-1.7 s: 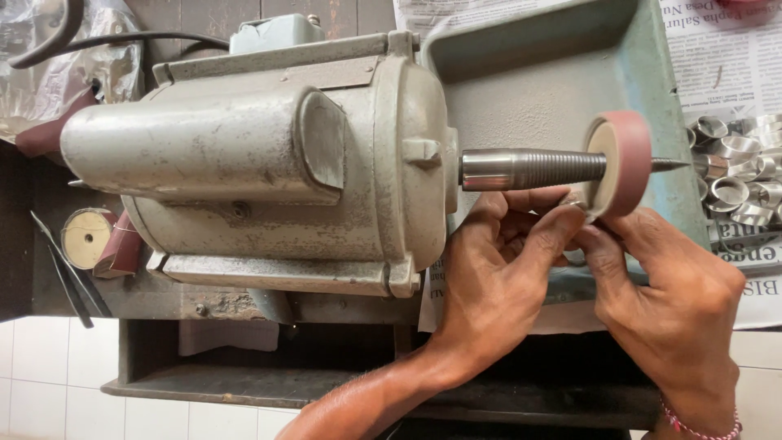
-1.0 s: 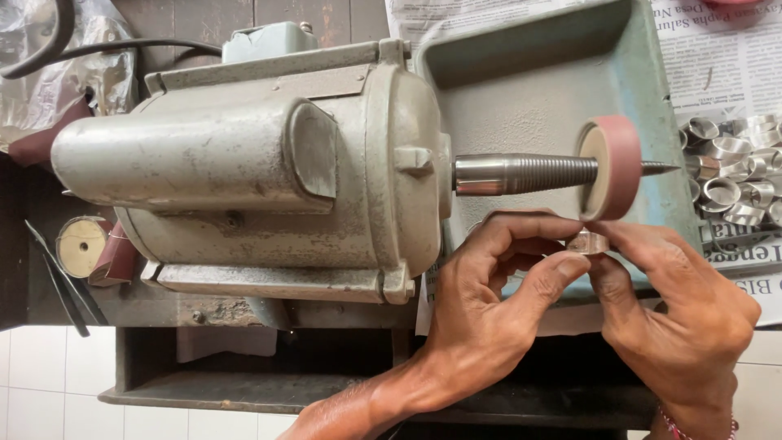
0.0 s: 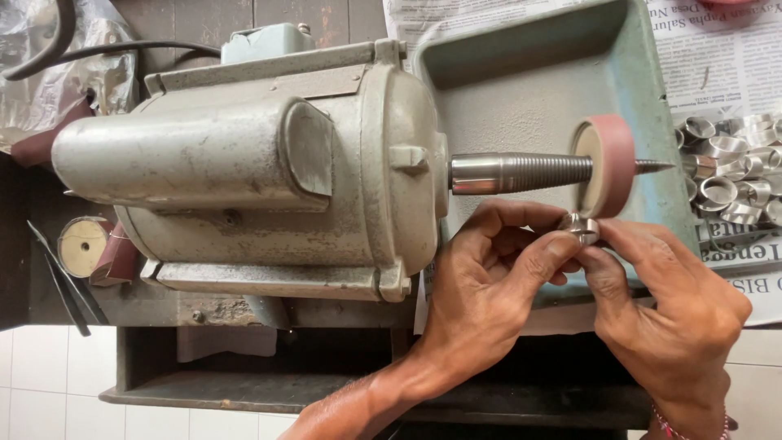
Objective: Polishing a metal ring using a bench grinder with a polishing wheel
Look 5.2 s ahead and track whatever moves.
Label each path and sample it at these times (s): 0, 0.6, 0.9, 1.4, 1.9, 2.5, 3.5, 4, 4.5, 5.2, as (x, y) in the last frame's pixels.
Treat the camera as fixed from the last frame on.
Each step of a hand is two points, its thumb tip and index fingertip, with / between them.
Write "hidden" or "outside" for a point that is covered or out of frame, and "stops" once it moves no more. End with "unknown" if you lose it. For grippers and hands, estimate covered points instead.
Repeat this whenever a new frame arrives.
silver metal ring: (583, 227) (576, 221) (573, 216) (581, 231) (584, 252) (582, 248) (583, 229) stops
left hand: (567, 240)/(559, 221) (566, 227)/(560, 213) (562, 220)/(558, 206) (567, 246)/(565, 225) (583, 269)/(582, 232) (571, 248)/(570, 231) (568, 214)/(583, 215) (565, 209)/(578, 225) (564, 214)/(578, 218) (565, 214)/(579, 225)
right hand: (595, 238)/(595, 225) (600, 230)/(594, 227) (598, 227)/(592, 229) (597, 238)/(592, 226) (620, 237)/(622, 232) (580, 259)/(600, 255) (597, 226)/(600, 228) (601, 221)/(596, 228) stops

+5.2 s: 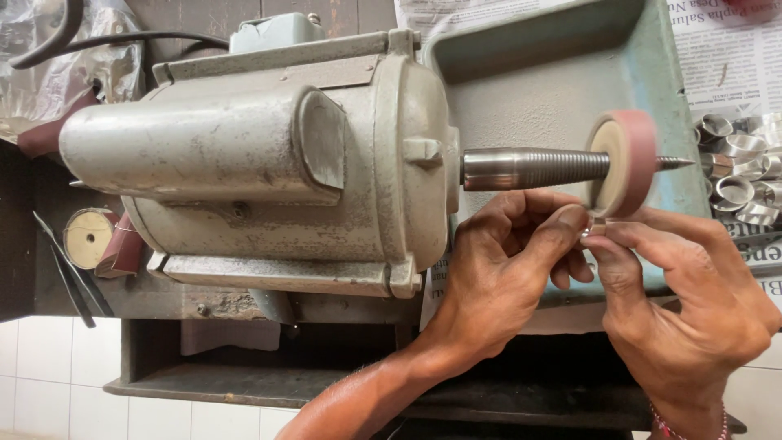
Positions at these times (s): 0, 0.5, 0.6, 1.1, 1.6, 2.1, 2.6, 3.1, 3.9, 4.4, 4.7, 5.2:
silver metal ring: (593, 227) (593, 226) (592, 226) (592, 228) (591, 225) (600, 252) (601, 257) (593, 261) (594, 242) (577, 217) (576, 211) (578, 208)
left hand: (577, 211)/(591, 223) (578, 209)/(588, 222) (576, 210)/(591, 223) (578, 211)/(584, 222) (576, 207)/(590, 223) (580, 252)/(594, 234) (605, 286)/(597, 237) (600, 279)/(577, 248) (593, 264)/(584, 231) (570, 230)/(567, 208) (568, 224)/(567, 207) (574, 221)/(569, 204)
right hand: (614, 219)/(606, 229) (612, 218)/(608, 227) (609, 220)/(608, 228) (604, 230)/(606, 234) (603, 222)/(608, 230) (613, 271)/(622, 260) (623, 261)/(623, 264) (619, 258)/(631, 251) (625, 235)/(627, 229) (606, 227)/(613, 221) (604, 226)/(608, 216) (604, 223)/(614, 209)

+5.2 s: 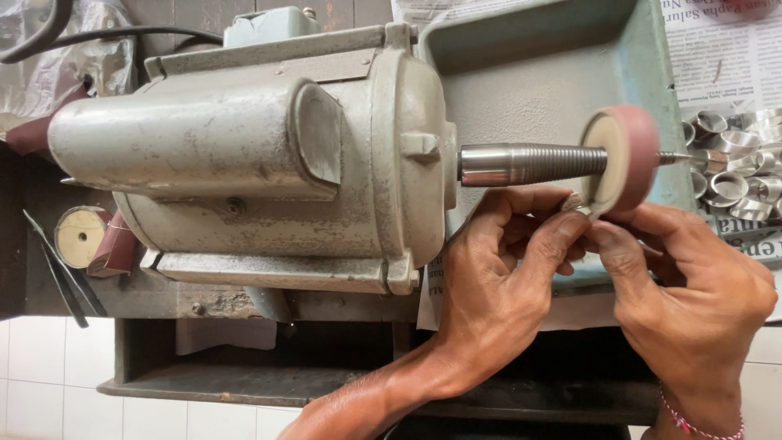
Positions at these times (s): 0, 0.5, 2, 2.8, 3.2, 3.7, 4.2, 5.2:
silver metal ring: (578, 205) (577, 204) (576, 204) (593, 226) (601, 258) (588, 231) (586, 216) (594, 266)
left hand: (575, 218)/(569, 201) (574, 212)/(570, 199) (575, 215)/(570, 198) (583, 243)/(578, 222) (591, 276)/(583, 241) (580, 247)/(576, 226) (580, 228)/(579, 211) (574, 277)/(592, 233)
right hand: (603, 220)/(613, 206) (601, 219)/(613, 208) (607, 219)/(611, 203) (622, 232)/(629, 216) (625, 253)/(631, 248) (608, 241)/(615, 225) (606, 231)/(616, 219) (603, 289)/(607, 272)

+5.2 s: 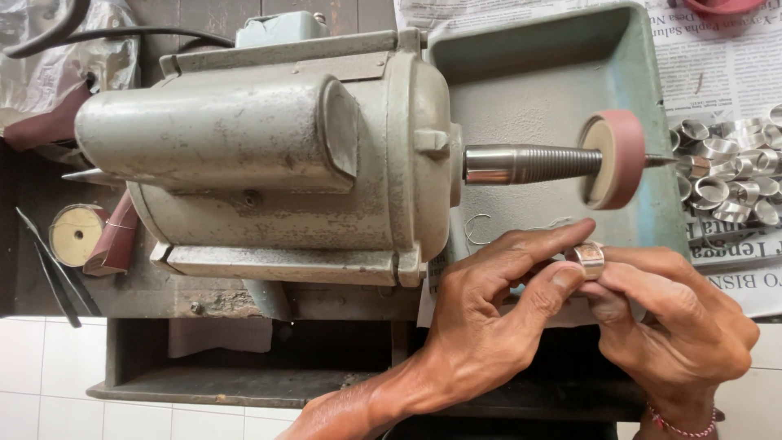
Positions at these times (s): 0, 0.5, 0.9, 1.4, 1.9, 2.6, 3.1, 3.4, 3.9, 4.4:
silver metal ring: (588, 259) (574, 259) (576, 263) (583, 258) (579, 250) (574, 216) (574, 212) (577, 213) (577, 220) (583, 228)
left hand: (571, 267)/(586, 226) (578, 268)/(582, 242) (558, 256)/(577, 240) (565, 264)/(572, 236) (572, 265)/(571, 234) (564, 230)/(560, 208) (563, 224)/(562, 200) (565, 221)/(564, 197) (562, 223)/(564, 201) (565, 225)/(575, 213)
right hand: (596, 281)/(600, 266) (587, 279)/(590, 268) (598, 282)/(593, 260) (605, 261)/(601, 249) (597, 250)/(595, 245) (589, 234)/(584, 216) (585, 230)/(583, 214) (585, 228)/(584, 215) (590, 232)/(588, 219) (587, 239)/(602, 239)

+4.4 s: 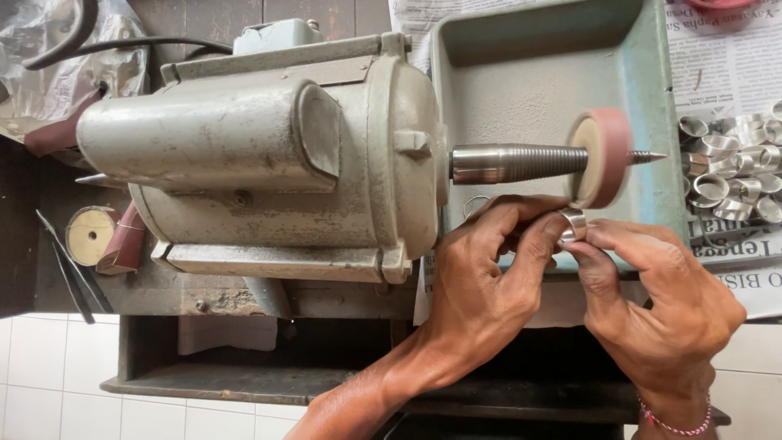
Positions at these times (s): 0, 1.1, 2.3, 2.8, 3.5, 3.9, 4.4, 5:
silver metal ring: (572, 225) (570, 221) (591, 225) (598, 234) (599, 218) (596, 215) (593, 211) (597, 234)
left hand: (552, 221)/(562, 210) (557, 207)/(566, 210) (565, 232)/(573, 214) (581, 250)/(590, 218) (583, 229)/(587, 208) (579, 221)/(588, 202) (581, 212)/(596, 189) (594, 263)/(588, 221)
right hand: (578, 236)/(593, 235) (586, 219)/(594, 220) (604, 237)/(627, 218) (608, 252)/(620, 233) (632, 219)/(628, 207) (614, 213)/(626, 207) (608, 203)/(618, 202) (617, 238)/(621, 231)

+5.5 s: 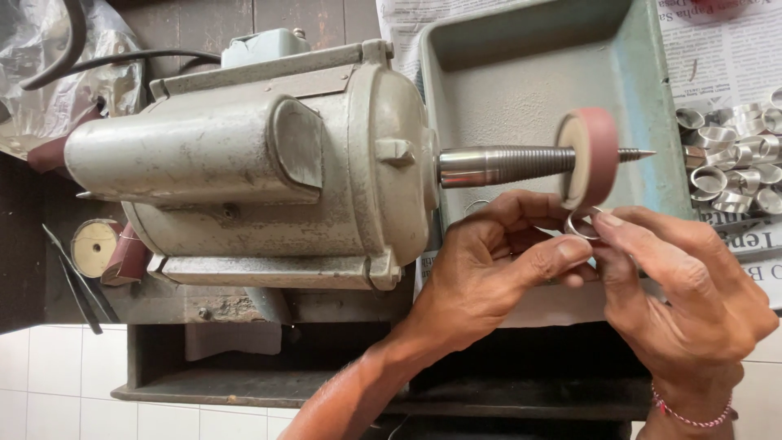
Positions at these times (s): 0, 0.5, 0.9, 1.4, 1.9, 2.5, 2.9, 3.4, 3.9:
left hand: (574, 247)/(574, 213) (577, 228)/(584, 205) (577, 222)/(591, 200) (577, 229)/(582, 207) (578, 222)/(592, 199) (579, 230)/(595, 213) (577, 222)/(596, 209) (576, 215)/(598, 201) (572, 218)/(581, 191)
right hand: (608, 230)/(607, 222) (610, 210)/(614, 214) (601, 207)/(611, 209) (603, 213)/(610, 214) (599, 199)/(614, 205) (606, 220)/(608, 215) (607, 208)/(613, 207) (597, 200)/(609, 201) (593, 202)/(600, 202)

